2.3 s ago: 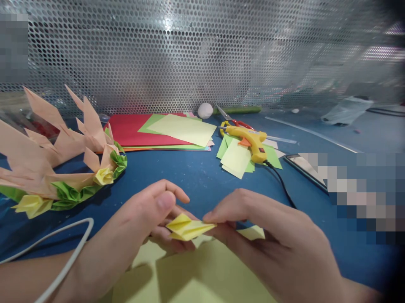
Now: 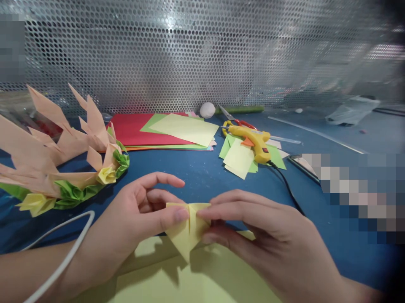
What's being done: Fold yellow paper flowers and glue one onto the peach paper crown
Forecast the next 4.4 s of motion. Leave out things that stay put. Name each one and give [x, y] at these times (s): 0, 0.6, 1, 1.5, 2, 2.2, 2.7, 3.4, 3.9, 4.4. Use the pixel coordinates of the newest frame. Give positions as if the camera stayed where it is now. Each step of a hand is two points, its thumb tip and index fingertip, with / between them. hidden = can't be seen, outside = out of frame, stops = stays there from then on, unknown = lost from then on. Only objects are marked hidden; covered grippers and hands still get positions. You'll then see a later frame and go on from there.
small folded yellow paper: [189, 227] [188, 228] [187, 235] [189, 234] [190, 234] [189, 235] [193, 242] [201, 226] [193, 217] [193, 211]
left hand: [192, 206]/[179, 188] [190, 206]/[181, 183] [195, 232]/[190, 216] [197, 238]/[190, 236] [199, 254]/[198, 236] [198, 239]/[195, 244] [203, 244]/[198, 243] [201, 229]/[196, 233] [198, 225]/[178, 227] [199, 216]/[185, 216]
right hand: [205, 226]/[196, 226] [201, 235]/[198, 228] [196, 245]/[190, 230] [196, 238]/[201, 244] [199, 229]/[215, 237] [196, 229]/[201, 221] [205, 227]/[211, 248] [203, 216]/[199, 219] [201, 220]/[201, 208] [207, 212]/[206, 207]

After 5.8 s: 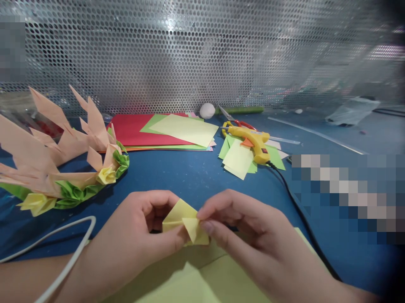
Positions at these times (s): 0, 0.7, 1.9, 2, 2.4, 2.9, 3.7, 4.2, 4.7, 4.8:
small folded yellow paper: [186, 222] [188, 226] [184, 238] [183, 236] [182, 218] [178, 226] [189, 208] [194, 209] [194, 212] [194, 218]
left hand: [195, 238]/[186, 235] [195, 236]/[196, 233] [197, 254]/[193, 249] [196, 248]/[191, 244] [196, 217]/[187, 217] [201, 234]/[192, 225] [206, 236]/[204, 203] [195, 205]/[197, 226] [201, 219]/[193, 253] [200, 221]/[187, 253]
right hand: [202, 222]/[198, 228] [179, 241]/[200, 236] [170, 279]/[203, 270] [174, 272]/[200, 267] [194, 228]/[191, 244] [197, 229]/[199, 240] [205, 210]/[214, 225] [194, 217]/[204, 231] [194, 218]/[213, 237] [194, 225]/[215, 242]

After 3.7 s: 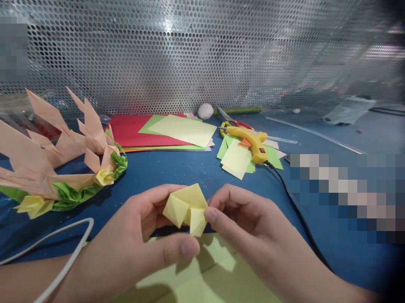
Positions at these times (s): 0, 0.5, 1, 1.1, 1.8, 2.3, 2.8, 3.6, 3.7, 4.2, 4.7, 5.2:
small folded yellow paper: [187, 209] [191, 209] [192, 212] [191, 218] [184, 228] [180, 226] [179, 228] [182, 228] [182, 227] [182, 239] [181, 238] [182, 233]
left hand: [202, 237]/[201, 203] [192, 205]/[194, 226] [198, 219]/[190, 253] [198, 221]/[185, 253] [191, 214]/[184, 239] [196, 233]/[172, 242] [187, 220]/[191, 207] [175, 241]/[200, 231] [182, 240]/[201, 229] [193, 240]/[194, 227] [193, 226]/[197, 219] [191, 227]/[196, 212]
right hand: [202, 210]/[211, 225] [191, 217]/[201, 231] [191, 219]/[211, 237] [191, 226]/[212, 242] [193, 232]/[213, 256] [202, 248]/[188, 245] unknown

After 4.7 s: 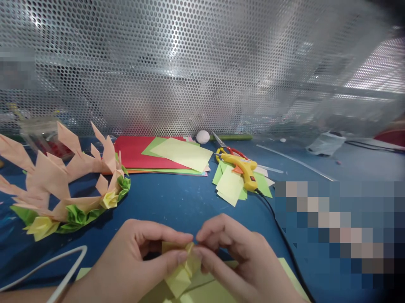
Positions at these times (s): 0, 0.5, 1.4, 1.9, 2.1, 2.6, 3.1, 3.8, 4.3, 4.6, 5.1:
small folded yellow paper: [180, 265] [181, 261] [183, 243] [183, 241] [183, 240] [181, 241] [179, 245] [182, 245] [180, 243] [179, 250] [177, 246]
left hand: [191, 253]/[195, 246] [190, 255]/[194, 239] [193, 239]/[182, 246] [197, 235]/[190, 251] [192, 231]/[188, 247] [190, 235]/[187, 244] [201, 279]/[190, 267] [195, 274]/[190, 270] [192, 256]/[188, 267] [186, 277]/[188, 271] [189, 262]/[179, 267]
right hand: [199, 247]/[197, 249] [198, 249]/[196, 239] [195, 253]/[191, 250] [201, 248]/[196, 251] [205, 250]/[192, 260] [193, 260]/[177, 259] [205, 263]/[179, 269] [196, 288]/[181, 288] [195, 258]/[201, 280] [198, 261]/[202, 280] [191, 250]/[192, 266]

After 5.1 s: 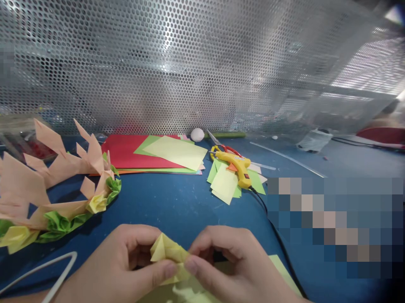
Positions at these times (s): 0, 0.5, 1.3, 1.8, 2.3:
left hand: [182, 267]/[172, 273] [180, 254]/[172, 245] [182, 250]/[184, 237] [185, 247]/[180, 241] [186, 253]/[172, 247]
right hand: [185, 255]/[186, 271] [185, 259]/[179, 244] [198, 276]/[179, 275] unknown

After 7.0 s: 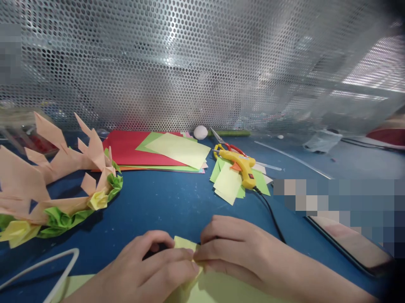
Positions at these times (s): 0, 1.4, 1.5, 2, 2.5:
small folded yellow paper: [187, 254] [177, 249] [177, 249] [176, 251] [174, 258]
left hand: [156, 271]/[194, 272] [190, 266]/[181, 240] [188, 258]/[179, 243] [190, 280]/[177, 254] [189, 296]/[177, 262]
right hand: [204, 259]/[192, 260] [197, 253]/[184, 265] [194, 256]/[182, 272] [199, 275]/[181, 283] unknown

